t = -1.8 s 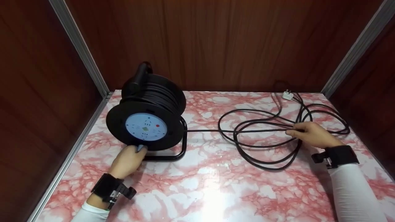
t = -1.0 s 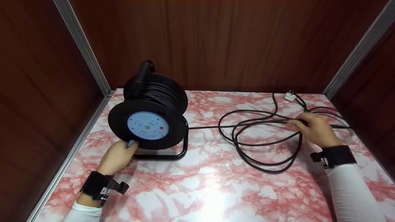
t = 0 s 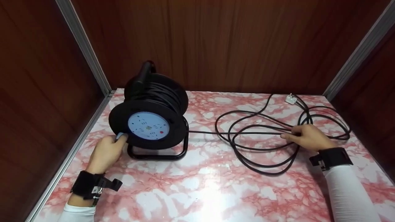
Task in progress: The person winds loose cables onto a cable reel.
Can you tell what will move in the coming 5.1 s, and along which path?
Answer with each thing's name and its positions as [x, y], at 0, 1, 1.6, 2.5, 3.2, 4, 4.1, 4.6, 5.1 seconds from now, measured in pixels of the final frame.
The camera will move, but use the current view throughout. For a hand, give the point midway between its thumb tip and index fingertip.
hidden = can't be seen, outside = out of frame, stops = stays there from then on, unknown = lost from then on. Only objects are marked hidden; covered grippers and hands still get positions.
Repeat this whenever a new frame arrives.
black cable with white plug: [279, 133] [278, 133] [278, 127] [275, 130] [272, 131] [272, 130] [272, 126] stops
left hand: [127, 140] [125, 134] [123, 131] [123, 119] [133, 111] [135, 113] [135, 113] [140, 114] [143, 114]
right hand: [291, 136] [292, 133] [297, 126] [286, 130] [275, 132] [281, 130] [284, 123] stops

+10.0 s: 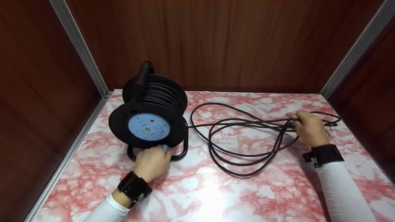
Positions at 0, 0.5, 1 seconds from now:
right hand: [294, 120] [287, 140] unknown

